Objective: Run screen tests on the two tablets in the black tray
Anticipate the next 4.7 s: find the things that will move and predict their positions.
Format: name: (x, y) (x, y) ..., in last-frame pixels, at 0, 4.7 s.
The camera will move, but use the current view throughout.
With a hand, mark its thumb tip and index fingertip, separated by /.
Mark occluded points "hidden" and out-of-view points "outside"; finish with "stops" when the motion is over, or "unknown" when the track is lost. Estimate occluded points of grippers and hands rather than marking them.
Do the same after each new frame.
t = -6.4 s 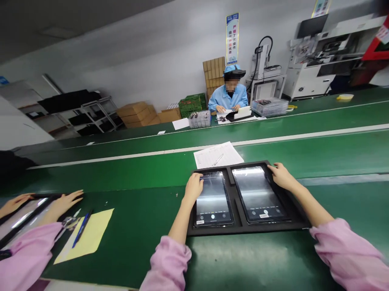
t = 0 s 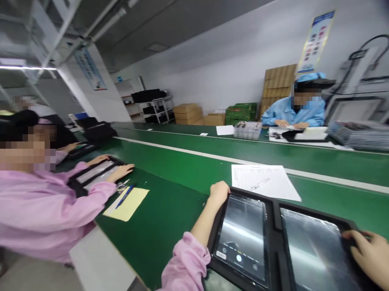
right hand: (351, 244)/(341, 240) (343, 239)/(332, 234)

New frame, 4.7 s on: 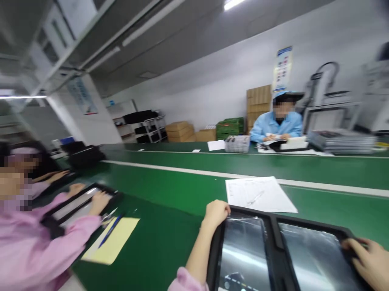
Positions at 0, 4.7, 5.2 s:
right hand: (352, 254)/(341, 250) outside unknown

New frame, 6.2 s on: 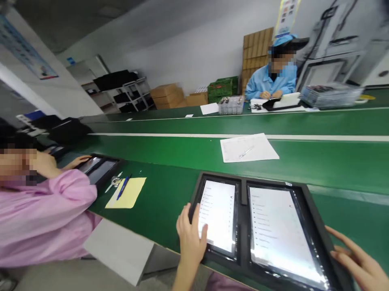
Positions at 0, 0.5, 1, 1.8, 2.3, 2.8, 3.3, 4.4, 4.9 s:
black foam tray with two tablets: (244, 226) (258, 219) stops
left hand: (203, 226)/(201, 208) (211, 225)/(215, 210) (199, 207)/(191, 193) (211, 214)/(211, 196) (214, 216)/(217, 201) (230, 187)/(237, 186) (240, 197)/(236, 195) (228, 181)/(230, 181) (236, 180)/(225, 177)
right hand: (329, 245)/(322, 232) (285, 237)/(276, 230) (292, 237)/(277, 233) (297, 232)/(283, 222) (300, 231)/(286, 214) (291, 193)/(283, 188) (286, 198)/(281, 192) (302, 189)/(299, 196) (284, 182)/(295, 192)

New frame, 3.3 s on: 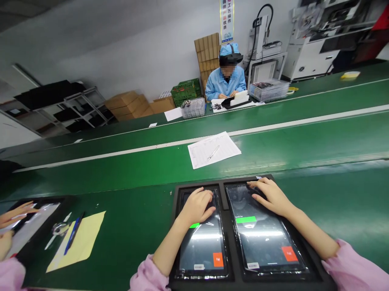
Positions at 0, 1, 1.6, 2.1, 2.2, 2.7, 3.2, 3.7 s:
left hand: (213, 207)/(210, 204) (201, 191)/(204, 190) (207, 189)/(197, 189) (212, 184)/(197, 184) (211, 186)/(198, 186) (204, 186)/(204, 191) (222, 203)/(209, 189) (221, 200)/(211, 188)
right hand: (253, 194)/(248, 189) (264, 180)/(264, 187) (250, 178)/(260, 183) (239, 178)/(253, 176) (240, 176)/(254, 176) (270, 187)/(262, 185) (285, 207)/(273, 202) (285, 208)/(274, 198)

